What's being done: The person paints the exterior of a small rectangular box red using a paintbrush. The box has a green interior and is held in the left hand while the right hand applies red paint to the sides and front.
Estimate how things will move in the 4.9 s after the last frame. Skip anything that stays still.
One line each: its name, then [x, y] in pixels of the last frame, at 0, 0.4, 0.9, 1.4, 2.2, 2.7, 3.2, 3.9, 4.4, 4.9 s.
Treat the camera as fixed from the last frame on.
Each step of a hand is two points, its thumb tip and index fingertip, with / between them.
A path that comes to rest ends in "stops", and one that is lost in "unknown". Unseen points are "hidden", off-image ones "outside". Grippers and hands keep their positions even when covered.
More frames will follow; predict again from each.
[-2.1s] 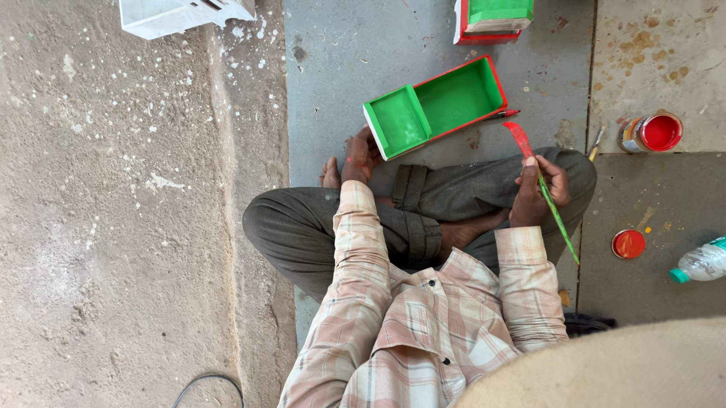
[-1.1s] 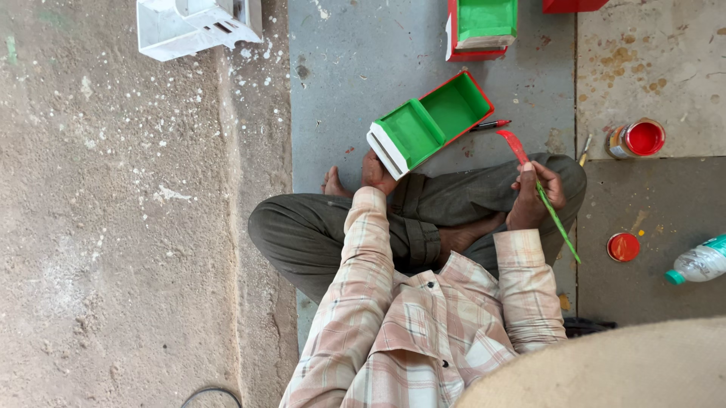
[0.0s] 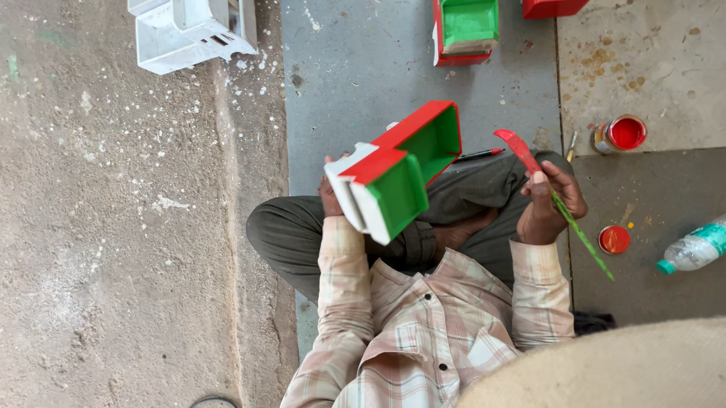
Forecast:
red, green and white truck-shaped box: [395, 168] [375, 185] [375, 182] [379, 139] [392, 103] [385, 103] [382, 105] [378, 109] [338, 124] [336, 126]
green-handled paintbrush with red tip: [555, 199] [562, 204] [567, 208] [571, 213] [478, 215] [436, 245] [502, 226] [547, 253] [659, 196] [641, 177]
left hand: [332, 163]/[346, 152] [305, 177]/[323, 164] [297, 180]/[319, 166] [325, 164]/[338, 146] [378, 164]/[360, 144] [378, 162]/[358, 153] [374, 161]/[356, 154] [368, 166]/[353, 147] [351, 177]/[333, 153] [348, 179]/[330, 154]
right hand: [540, 174]/[545, 166] [545, 179]/[548, 170] [551, 188]/[556, 176] [564, 201]/[564, 190] [436, 202]/[444, 188] [408, 212]/[418, 200] [456, 193]/[466, 183] [510, 223]/[522, 210] [648, 164]/[648, 162] [625, 151]/[625, 151]

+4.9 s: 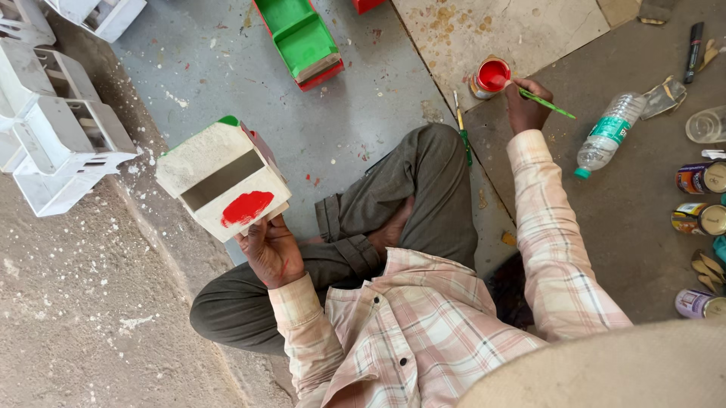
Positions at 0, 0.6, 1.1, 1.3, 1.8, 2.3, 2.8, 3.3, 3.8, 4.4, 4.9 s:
red, green and white truck-shaped box: [223, 179] [224, 177] [235, 162] [257, 150] [259, 146] [256, 148] [255, 150] [256, 148] [255, 150] stops
green-handled paintbrush with red tip: [534, 97] [545, 108] [546, 117] [468, 159] [361, 192] [363, 203] [372, 199] [374, 227] [374, 207] [388, 179] [396, 176]
left hand: [255, 220]/[233, 204] [256, 218]/[234, 200] [268, 216]/[255, 203] [280, 204]/[265, 191] [283, 200]/[255, 190] [280, 200]/[256, 193] [281, 203]/[252, 193] [281, 201]/[257, 196] [280, 204]/[253, 198] stops
right hand: [510, 82]/[511, 81] [526, 92]/[526, 91] [542, 104]/[536, 98] [461, 162]/[455, 145] [331, 202]/[326, 186] [325, 209]/[323, 196] [338, 206]/[336, 193] [337, 216]/[340, 201] [331, 204]/[329, 190] [347, 180]/[346, 164] [360, 179]/[356, 162]

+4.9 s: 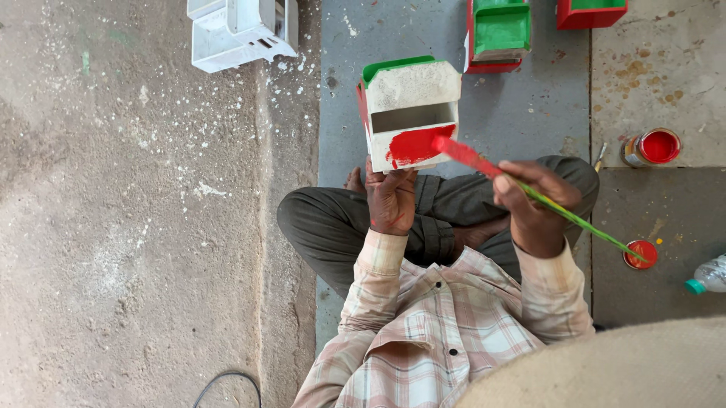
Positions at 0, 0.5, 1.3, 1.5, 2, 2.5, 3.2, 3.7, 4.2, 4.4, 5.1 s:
green-handled paintbrush with red tip: [540, 197] [541, 199] [481, 243] [480, 239] [541, 229] [546, 213] [516, 225] [527, 231] [526, 235] [526, 241] [552, 188]
right hand: [503, 182]/[505, 165] [507, 181]/[509, 168] [444, 213]/[451, 200] [436, 211]/[441, 200] [502, 205]/[508, 192] [513, 200]/[512, 185] [481, 200]/[490, 187] [482, 204]/[487, 189] [475, 208]/[482, 194] [487, 216]/[495, 203] [513, 175]/[514, 160]

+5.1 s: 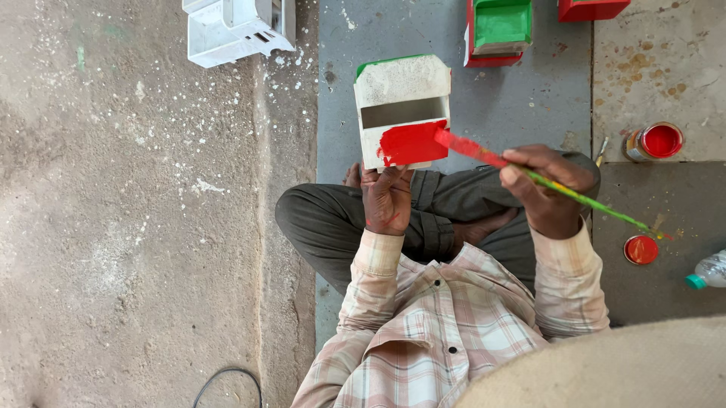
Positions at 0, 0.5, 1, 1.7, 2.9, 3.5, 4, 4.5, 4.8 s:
green-handled paintbrush with red tip: [549, 184] [554, 179] [573, 185] [561, 188] [558, 202] [506, 228] [465, 239] [484, 217] [488, 218]
right hand: [509, 171]/[511, 156] [515, 166]/[516, 151] [539, 167]/[536, 154] [527, 172]/[527, 156] [517, 185]/[519, 169] [470, 198]/[479, 186] [419, 217]/[424, 203] [446, 206]/[451, 190] [450, 201]/[453, 187]

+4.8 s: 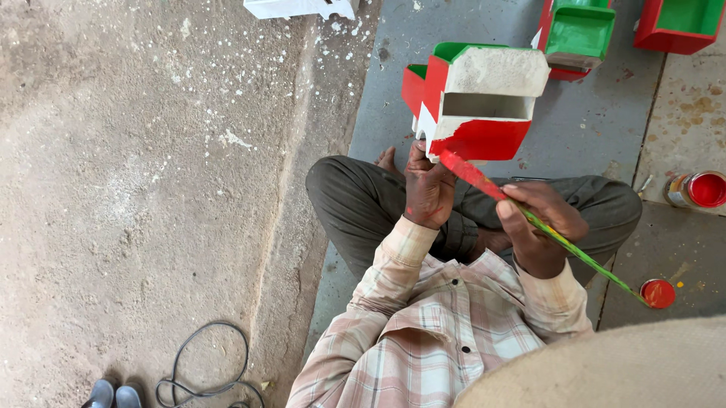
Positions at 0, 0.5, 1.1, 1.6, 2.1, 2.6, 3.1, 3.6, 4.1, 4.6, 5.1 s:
green-handled paintbrush with red tip: [541, 226] [536, 222] [540, 229] [538, 228] [513, 247] [555, 234] [524, 245] [516, 240] [548, 226] [562, 226] [574, 226]
right hand: [504, 201]/[509, 188] [497, 201]/[504, 188] [500, 205]/[507, 192] [501, 204]/[508, 191] [482, 216]/[492, 203] [530, 208]/[541, 201] [498, 215]/[507, 204] [484, 201]/[495, 192] [514, 193]/[523, 180] [530, 189]/[538, 181] [546, 191]/[551, 185]

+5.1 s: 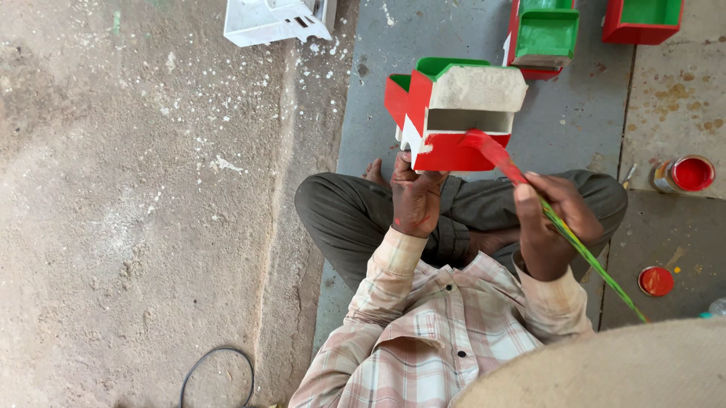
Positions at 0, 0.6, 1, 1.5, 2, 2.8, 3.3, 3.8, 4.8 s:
red, green and white truck-shaped box: [457, 116] [437, 125] [432, 129] [436, 135] [441, 131] [463, 118] stops
green-handled paintbrush with red tip: [556, 220] outside outside outside outside [586, 220] [539, 199] stops
left hand: [438, 167]/[420, 156] [423, 180]/[406, 153] [426, 178]/[417, 158] [429, 179]/[420, 164] [432, 178]/[425, 159] [440, 173]/[419, 160] [436, 170]/[417, 158] [434, 171]/[419, 161] [439, 175]/[420, 162]
right hand: [526, 188]/[530, 181] [723, 186]/[722, 187] outside [706, 203]/[707, 205] outside/[725, 224] [573, 227]/[570, 205] [511, 191]/[513, 176] [503, 190]/[506, 175] [504, 190]/[505, 175]

